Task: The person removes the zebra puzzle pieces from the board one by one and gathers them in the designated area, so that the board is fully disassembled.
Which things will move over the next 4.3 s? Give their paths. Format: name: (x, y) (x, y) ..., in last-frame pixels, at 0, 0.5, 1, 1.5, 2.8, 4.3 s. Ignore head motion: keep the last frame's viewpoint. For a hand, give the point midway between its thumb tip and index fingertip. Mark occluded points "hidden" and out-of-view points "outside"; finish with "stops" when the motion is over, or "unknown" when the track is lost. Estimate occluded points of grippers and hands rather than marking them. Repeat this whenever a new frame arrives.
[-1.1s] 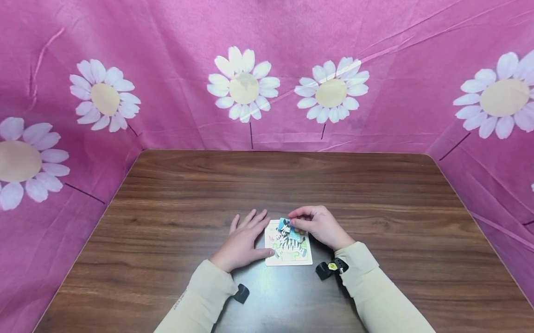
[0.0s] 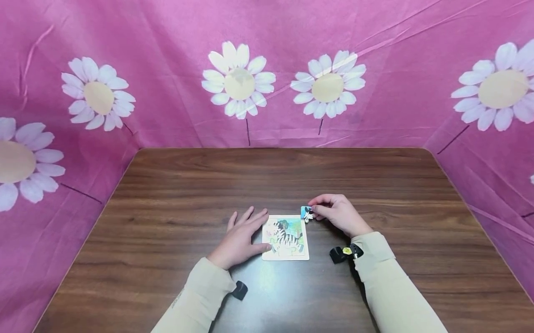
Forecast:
blue zebra-ear puzzle piece: (307, 214) (315, 209) (322, 208) stops
right hand: (316, 209) (326, 205) (332, 204) (336, 202) (330, 205) (288, 226)

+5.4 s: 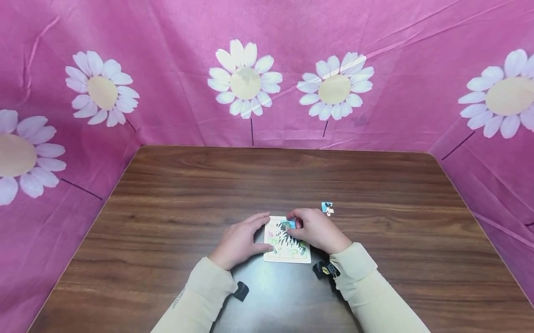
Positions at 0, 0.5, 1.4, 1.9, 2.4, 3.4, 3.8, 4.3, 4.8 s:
teal zebra-mane puzzle piece: (286, 226) (286, 226) (288, 225) (287, 225) (288, 225) (289, 223) (287, 225) (288, 225) (299, 218)
right hand: (292, 229) (294, 230) (295, 228) (295, 229) (297, 229) (294, 227) (295, 223) (299, 225) (310, 217)

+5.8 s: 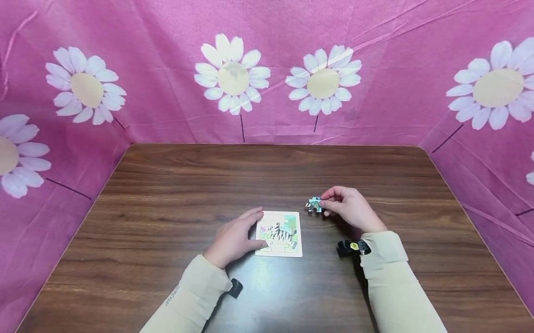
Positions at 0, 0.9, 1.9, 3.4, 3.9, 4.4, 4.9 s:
teal zebra-mane puzzle piece: (315, 204) (336, 205) (341, 203) hidden (341, 202) stops
right hand: (327, 204) (348, 202) (353, 202) (313, 212) (302, 221) (300, 223) (298, 227)

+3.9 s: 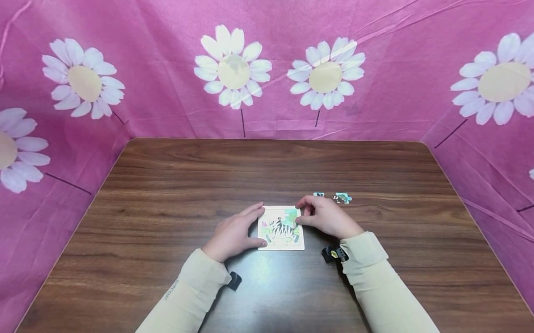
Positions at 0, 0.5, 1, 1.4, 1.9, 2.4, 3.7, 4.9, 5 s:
square zebra puzzle board: (280, 228) (280, 228) (280, 228) (280, 229) (278, 235) (278, 236) (281, 239) (283, 233) (283, 233)
green and blue puzzle piece: (291, 216) (291, 216) (291, 216) (290, 220) (291, 224) stops
right hand: (303, 217) (301, 219) (299, 223) (294, 226) (298, 232) (298, 232) (301, 235) (302, 229) (300, 229)

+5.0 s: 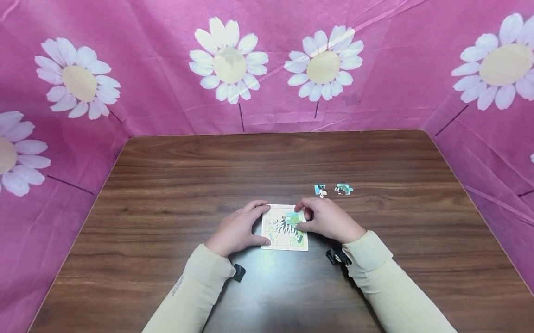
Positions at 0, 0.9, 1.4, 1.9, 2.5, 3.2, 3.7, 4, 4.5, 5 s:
green and blue puzzle piece: (295, 219) (295, 219) (307, 214) (322, 209) (337, 204) (353, 197) (362, 192) stops
right hand: (302, 222) (305, 223) (318, 217) (333, 212) (350, 205) (363, 199) (374, 195) stops

